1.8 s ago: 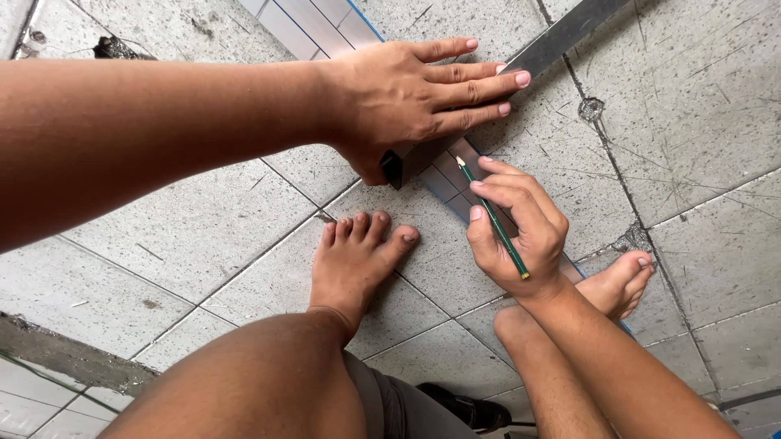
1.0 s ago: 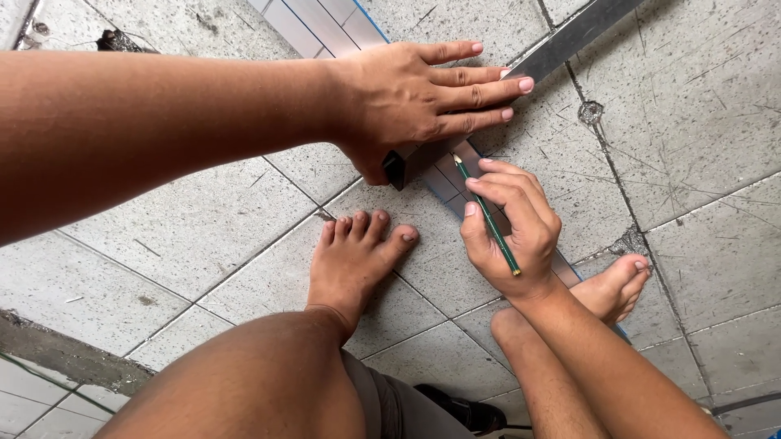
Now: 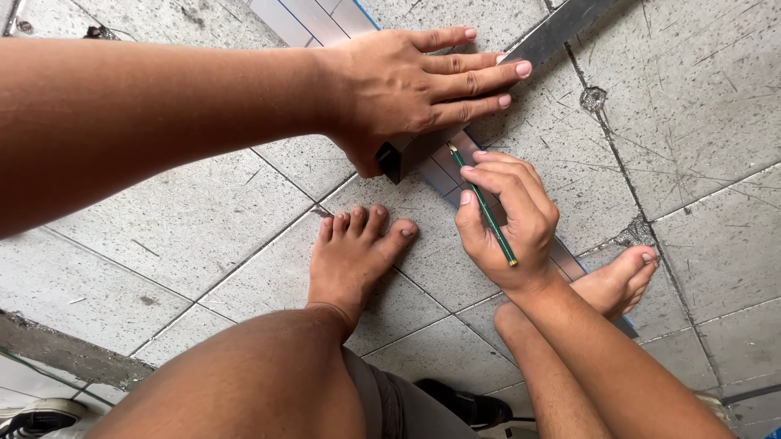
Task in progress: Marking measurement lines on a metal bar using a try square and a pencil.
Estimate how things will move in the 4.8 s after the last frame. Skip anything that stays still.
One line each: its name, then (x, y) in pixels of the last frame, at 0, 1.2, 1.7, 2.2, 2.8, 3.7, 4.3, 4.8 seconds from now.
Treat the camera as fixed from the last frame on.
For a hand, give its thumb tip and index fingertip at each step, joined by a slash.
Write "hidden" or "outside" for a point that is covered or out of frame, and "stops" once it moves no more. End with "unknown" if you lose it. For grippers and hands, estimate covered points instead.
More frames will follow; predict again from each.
green pencil: (482, 205) (482, 216) (473, 220) (474, 218) (464, 212) (450, 238) (479, 220) (442, 205)
steel try square: (519, 59) (508, 60) (501, 60) (498, 59) (495, 59) (499, 43) (481, 33) outside
left hand: (374, 186)/(511, 102) (373, 190)/(496, 101) (368, 200)/(489, 107) (355, 192)/(487, 104) (353, 194)/(489, 107) (353, 180)/(488, 98) (354, 183)/(479, 82) (389, 286)/(428, 232)
right hand: (468, 195)/(467, 173) (469, 209)/(464, 187) (459, 214)/(455, 190) (460, 211)/(456, 186) (451, 208)/(445, 182) (438, 233)/(430, 218) (466, 213)/(460, 189) (422, 195)/(416, 170)

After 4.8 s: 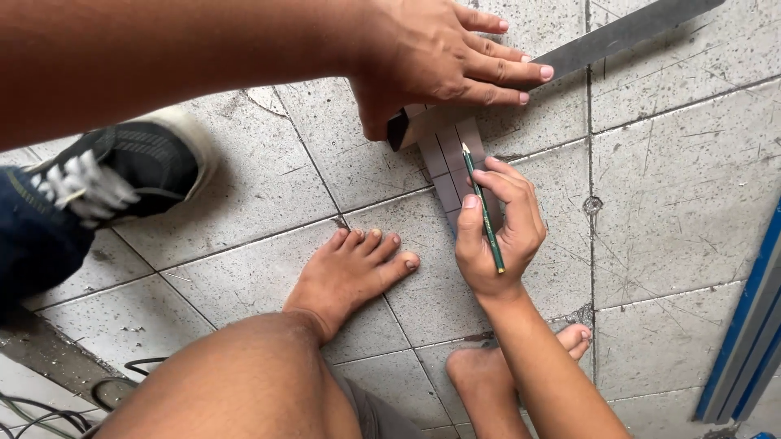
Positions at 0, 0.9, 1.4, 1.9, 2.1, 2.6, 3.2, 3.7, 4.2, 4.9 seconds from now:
green pencil: (483, 209) (465, 178) (465, 170) (463, 168) (463, 166) (462, 166) (462, 161) (460, 160) (439, 195) (491, 163)
steel try square: (553, 65) (530, 26) (527, 17) (530, 12) (530, 12) (530, 17) (530, 27) (528, 24) (538, 21) outside
left hand: (349, 294)/(410, 255) (340, 288)/(409, 242) (345, 284)/(410, 237) (355, 277)/(410, 235) (357, 276)/(409, 233) (356, 279)/(412, 233) (353, 280)/(412, 237) (352, 282)/(412, 237) (368, 270)/(411, 234) (352, 280)/(419, 237)
right hand: (473, 193)/(473, 173) (452, 161)/(453, 142) (450, 153)/(450, 134) (448, 152)/(449, 133) (448, 149)/(448, 132) (447, 152)/(447, 133) (449, 145)/(449, 126) (447, 142)/(446, 125) (424, 176)/(417, 161) (475, 144)/(474, 127)

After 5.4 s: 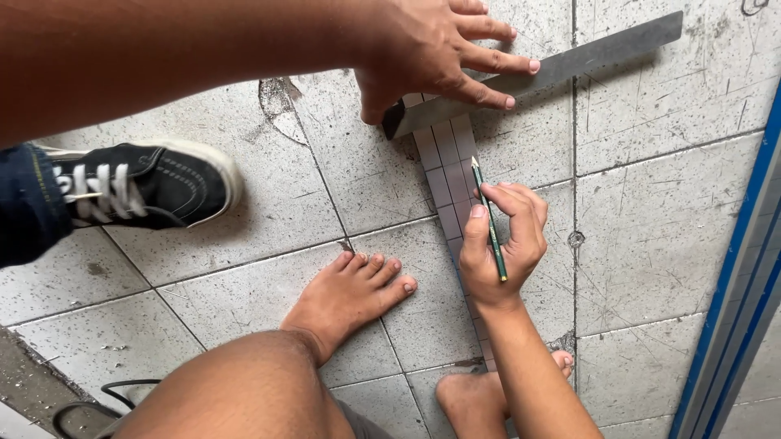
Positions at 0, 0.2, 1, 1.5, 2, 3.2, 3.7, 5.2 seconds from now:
green pencil: (489, 219) (490, 220) (490, 208) (493, 215) (489, 220) (516, 237) (507, 207) (511, 195)
steel try square: (532, 76) (536, 77) (553, 104) (558, 116) (554, 116) (568, 90) (571, 95) (576, 86)
left hand: (334, 323)/(408, 284) (334, 322)/(408, 285) (353, 337)/(417, 295) (347, 350)/(419, 301) (375, 331)/(416, 311) (355, 344)/(424, 305) (359, 351)/(428, 308) (357, 351)/(431, 306)
right hand: (477, 201)/(479, 186) (480, 201)/(480, 186) (481, 202)/(485, 177) (484, 204)/(488, 182) (481, 200)/(483, 186) (508, 225)/(508, 207) (498, 198)/(507, 166) (502, 185)/(509, 154)

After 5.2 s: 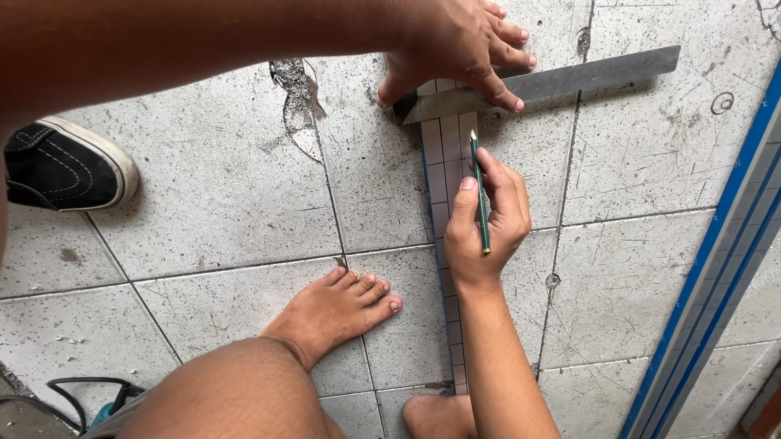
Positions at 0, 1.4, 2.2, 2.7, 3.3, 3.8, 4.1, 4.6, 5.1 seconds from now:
green pencil: (480, 193) (487, 184) (496, 181) (433, 226) (474, 229) (488, 222) (486, 205) (481, 239) (469, 274)
steel try square: (538, 85) (550, 94) (560, 92) (565, 109) (539, 93) (557, 87) (560, 86) (552, 115) (529, 158)
silver metal bar with grid lines: (444, 212) (444, 212) (444, 212) (444, 212) (444, 212) (444, 212) (503, 176) (499, 199) (482, 227)
left hand: (319, 348)/(396, 300) (347, 329)/(400, 304) (365, 319)/(399, 301) (355, 316)/(398, 303) (334, 322)/(382, 305) (410, 120)/(518, 117) (411, 89)/(535, 101) (399, 120)/(527, 134) (382, 178)/(507, 176)
right hand: (471, 183)/(479, 152) (478, 167)/(485, 139) (489, 164)/(494, 136) (420, 207)/(416, 184) (465, 211)/(470, 187) (466, 205)/(481, 186) (446, 193)/(475, 187) (447, 228)/(471, 226) (434, 264)/(457, 261)

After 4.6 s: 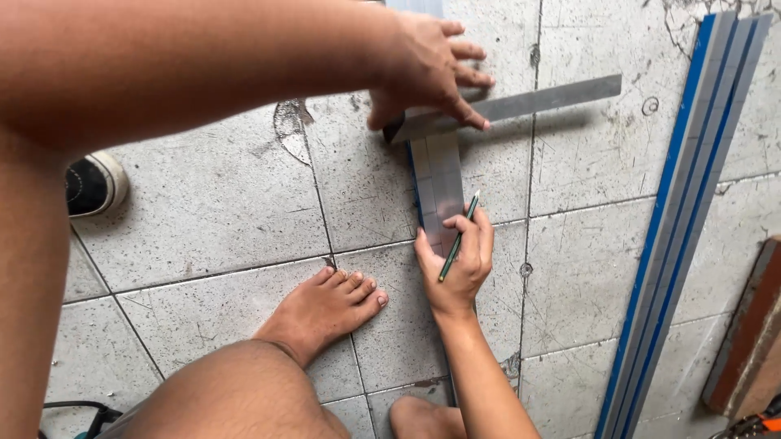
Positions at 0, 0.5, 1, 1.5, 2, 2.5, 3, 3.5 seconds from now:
green pencil: (458, 238) (453, 273) (456, 270) (488, 225) (452, 232) (448, 229) (448, 232) (404, 260)
steel try square: (504, 107) (490, 153) (499, 141) (504, 135) (497, 142) (494, 141) (497, 145) (510, 147)
silver metal bar with grid lines: (441, 213) (431, 240) (434, 232) (437, 211) stops
left hand: (359, 138)/(485, 129) (355, 196)/(474, 172) (359, 193)/(478, 164) (362, 194)/(480, 163) (362, 195)/(476, 168) (361, 189)/(473, 168) (361, 191)/(475, 171) (372, 190)/(488, 171)
right hand: (424, 233)/(445, 228) (419, 268)/(439, 262) (420, 267)/(443, 257) (484, 226)/(498, 192) (445, 229)/(452, 204) (442, 225)/(446, 201) (440, 228)/(445, 203) (395, 239)/(396, 224)

